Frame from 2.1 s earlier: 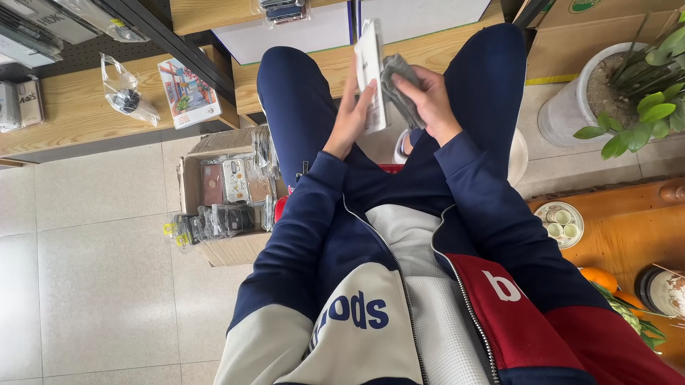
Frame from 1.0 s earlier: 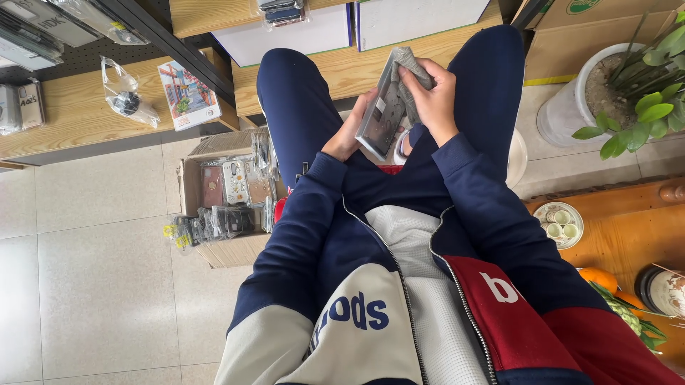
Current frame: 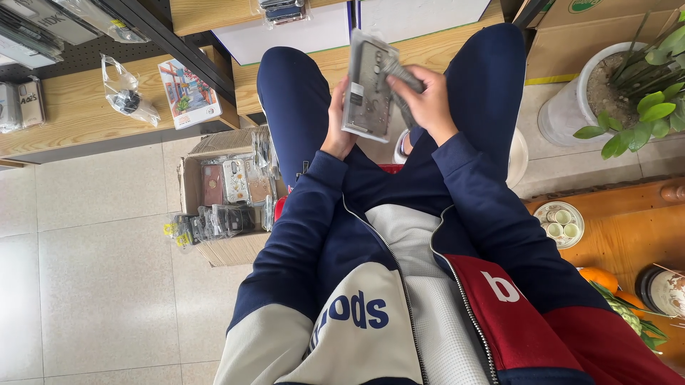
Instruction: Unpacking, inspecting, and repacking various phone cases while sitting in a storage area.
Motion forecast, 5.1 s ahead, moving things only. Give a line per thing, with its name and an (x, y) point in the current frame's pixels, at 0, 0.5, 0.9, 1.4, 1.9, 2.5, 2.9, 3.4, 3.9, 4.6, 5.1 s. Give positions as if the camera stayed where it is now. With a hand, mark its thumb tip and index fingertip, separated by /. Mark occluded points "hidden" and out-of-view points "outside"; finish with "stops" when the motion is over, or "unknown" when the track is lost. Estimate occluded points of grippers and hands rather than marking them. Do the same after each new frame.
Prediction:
packaged dark gray patterned phone case: (369, 88) (354, 83) (363, 85) (382, 94) (388, 91) (382, 90) (378, 95) (360, 88) (382, 101) (344, 63) (353, 63)
gray cleaning cloth: (404, 89) (392, 94) (402, 84) (415, 73) (423, 68) (419, 69) (401, 81) (393, 91) (422, 69) (415, 78) (418, 78)
left hand: (346, 78)/(369, 77) (325, 79)/(349, 71) (335, 80)/(355, 77) (357, 86)/(385, 83) (383, 115)/(391, 97) (382, 109)/(384, 94) (382, 100)/(383, 91) (341, 64)/(352, 68) (359, 81)/(382, 82) (331, 75)/(327, 62) (338, 74)/(341, 61)
right hand: (389, 78)/(389, 77) (382, 87)/(392, 99) (396, 78)/(393, 78) (408, 63)/(405, 64) (417, 56)/(414, 58) (415, 59)/(412, 58) (393, 75)/(392, 70) (380, 87)/(381, 84) (418, 56)/(414, 58) (412, 63)/(412, 73) (411, 64)/(414, 71)

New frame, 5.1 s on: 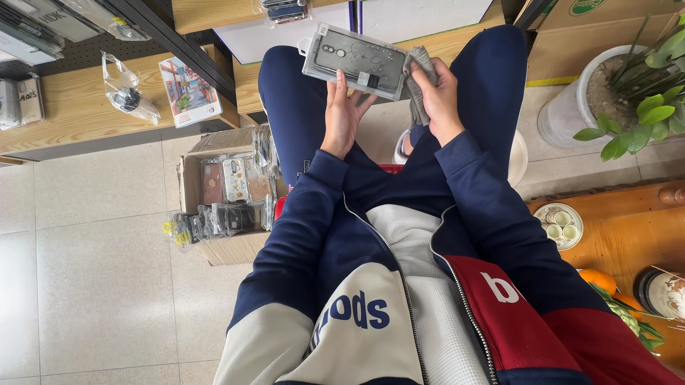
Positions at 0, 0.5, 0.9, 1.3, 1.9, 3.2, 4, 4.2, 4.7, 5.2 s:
packaged dark gray patterned phone case: (355, 62) (341, 69) (347, 72) (375, 43) outside stops
gray cleaning cloth: (420, 78) (401, 110) (404, 117) (408, 103) (405, 108) stops
left hand: (340, 74)/(342, 60) (326, 73)/(315, 68) (328, 74)/(320, 68) (372, 86)/(378, 91) (355, 39)/(355, 48) outside outside/(264, 11) outside outside outside
right hand: (412, 64)/(415, 71) (389, 71)/(382, 81) (391, 91)/(387, 92) (403, 75)/(402, 79) (396, 80)/(393, 82) (394, 87)/(394, 93) stops

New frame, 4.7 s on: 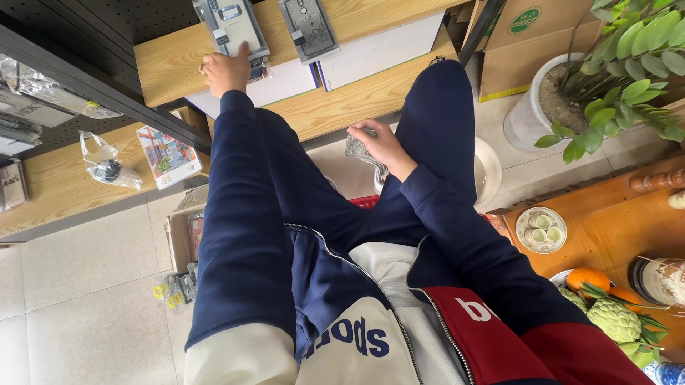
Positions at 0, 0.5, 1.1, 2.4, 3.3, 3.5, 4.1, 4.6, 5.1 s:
packaged clear phone case with kickstand: (232, 24) (230, 18) (289, 48) (313, 107) (336, 121) (351, 134) (352, 136) (347, 130) (325, 115)
gray cleaning cloth: (362, 147) (361, 147) (365, 125) (345, 141) (357, 123) (377, 111) (376, 113) (357, 127) (345, 145)
left hand: (246, 41)/(217, 62) (239, 40)/(222, 45) (271, 83)/(273, 83) (314, 146)/(308, 112) (326, 154)/(329, 120) (333, 164)/(349, 130) (340, 166)/(344, 130) (336, 160)/(339, 127) (322, 148)/(316, 113)
right hand: (349, 129)/(350, 134) (349, 128)/(350, 133) (364, 112)/(368, 117) (331, 143)/(330, 134) (340, 123)/(344, 115) (367, 104)/(369, 98) (361, 107)/(365, 101) (339, 128)/(342, 120) (331, 150)/(329, 138)

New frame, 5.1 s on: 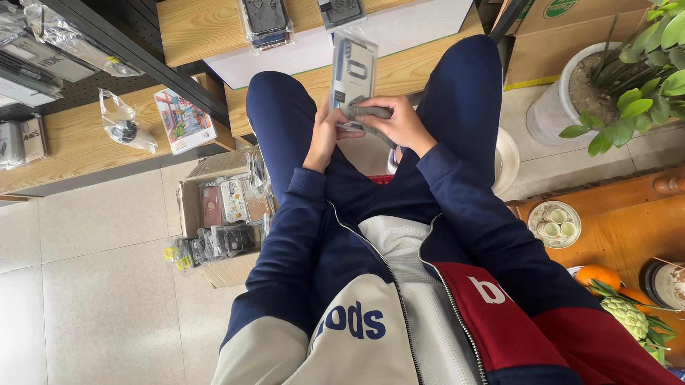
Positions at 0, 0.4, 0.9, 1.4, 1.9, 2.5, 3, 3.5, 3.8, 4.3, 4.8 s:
packaged clear phone case with kickstand: (353, 82) (370, 91) (347, 76) (372, 91) (377, 102) (372, 104) (371, 105) (370, 100) (375, 105) (374, 105) (371, 100)
gray cleaning cloth: (370, 115) (400, 87) (380, 106) (411, 79) (404, 84) (380, 104) (377, 107) (371, 114) (398, 88) (398, 88) (385, 97)
left hand: (346, 118)/(342, 81) (354, 126)/(359, 90) (334, 113)/(343, 92) (353, 128)/(366, 95) (359, 135)/(376, 105) (358, 135)/(363, 104) (359, 137)/(368, 108) (358, 134)/(361, 106) (363, 135)/(371, 110) (362, 136)/(372, 106) (357, 133)/(368, 104)
right hand: (356, 119)/(355, 108) (385, 78)/(388, 72) (364, 104)/(365, 96) (403, 67)/(402, 66) (390, 77)/(392, 67) (363, 102)/(365, 94) (359, 105)/(362, 97) (356, 115)/(357, 106) (384, 82)/(386, 78) (384, 82)/(388, 77) (368, 92)/(372, 86)

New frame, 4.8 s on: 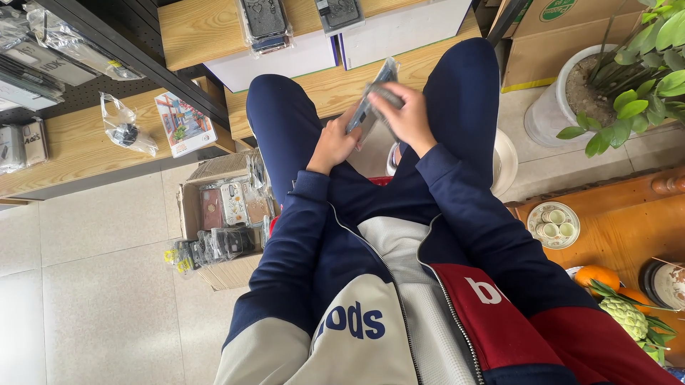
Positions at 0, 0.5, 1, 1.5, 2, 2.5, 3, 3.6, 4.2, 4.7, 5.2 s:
packaged clear phone case with kickstand: (370, 102) (372, 97) (341, 76) (379, 89) (368, 98) (365, 101) (357, 96) (366, 109) (375, 115) (369, 104) (369, 102)
gray cleaning cloth: (384, 98) (373, 109) (376, 109) (403, 117) (388, 99) (396, 91) (382, 103) (385, 99) (403, 91) stops
left hand: (357, 135)/(367, 106) (357, 131)/(356, 99) (337, 116)/(334, 86) (354, 111)/(360, 97) (379, 121)/(365, 99) (349, 98)/(379, 115) (336, 93)/(367, 108) (356, 103)/(373, 117) (379, 124)/(383, 110) (378, 124)/(366, 94) (376, 129)/(364, 90)
right hand: (367, 94)/(371, 89) (356, 109)/(359, 98) (360, 106)/(360, 97) (400, 78)/(394, 73) (372, 90)/(375, 82) (381, 84)/(383, 81) (365, 101)/(368, 93) (367, 99)/(370, 88) (392, 79)/(393, 74) (387, 80)/(388, 76) (392, 76)/(393, 69)

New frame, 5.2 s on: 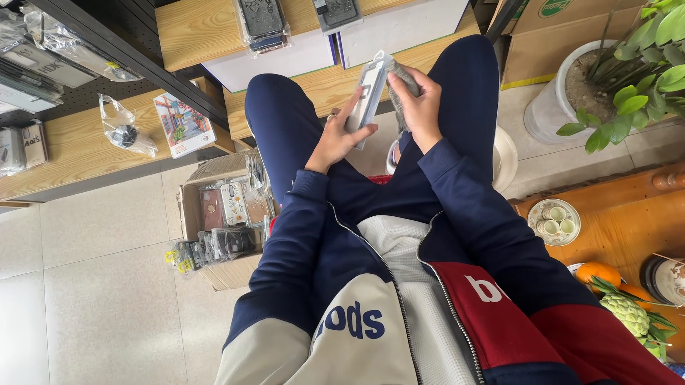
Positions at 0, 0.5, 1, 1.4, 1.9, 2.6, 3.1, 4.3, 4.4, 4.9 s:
packaged clear phone case with kickstand: (367, 101) (366, 101) (356, 89) (367, 96) (371, 103) (367, 100) (347, 92) (359, 105) (361, 104) (347, 95)
gray cleaning cloth: (402, 86) (405, 86) (391, 95) (410, 79) (406, 81) (376, 106) (366, 116) (378, 99) (391, 89) (375, 102)
left hand: (374, 127)/(363, 89) (375, 133)/(360, 87) (360, 108)/(354, 105) (361, 115)/(362, 103) (365, 122)/(368, 109) (361, 123)/(360, 109) (345, 93)/(340, 90) (341, 88)/(366, 93) (341, 93)/(366, 97) (319, 82)/(349, 83)
right hand: (390, 74)/(391, 67) (393, 74)/(394, 66) (378, 85)/(380, 76) (401, 70)/(402, 63) (396, 73)/(396, 64) (360, 104)/(358, 97) (354, 119)/(350, 109) (363, 99)/(363, 92) (377, 81)/(377, 78) (361, 104)/(359, 98)

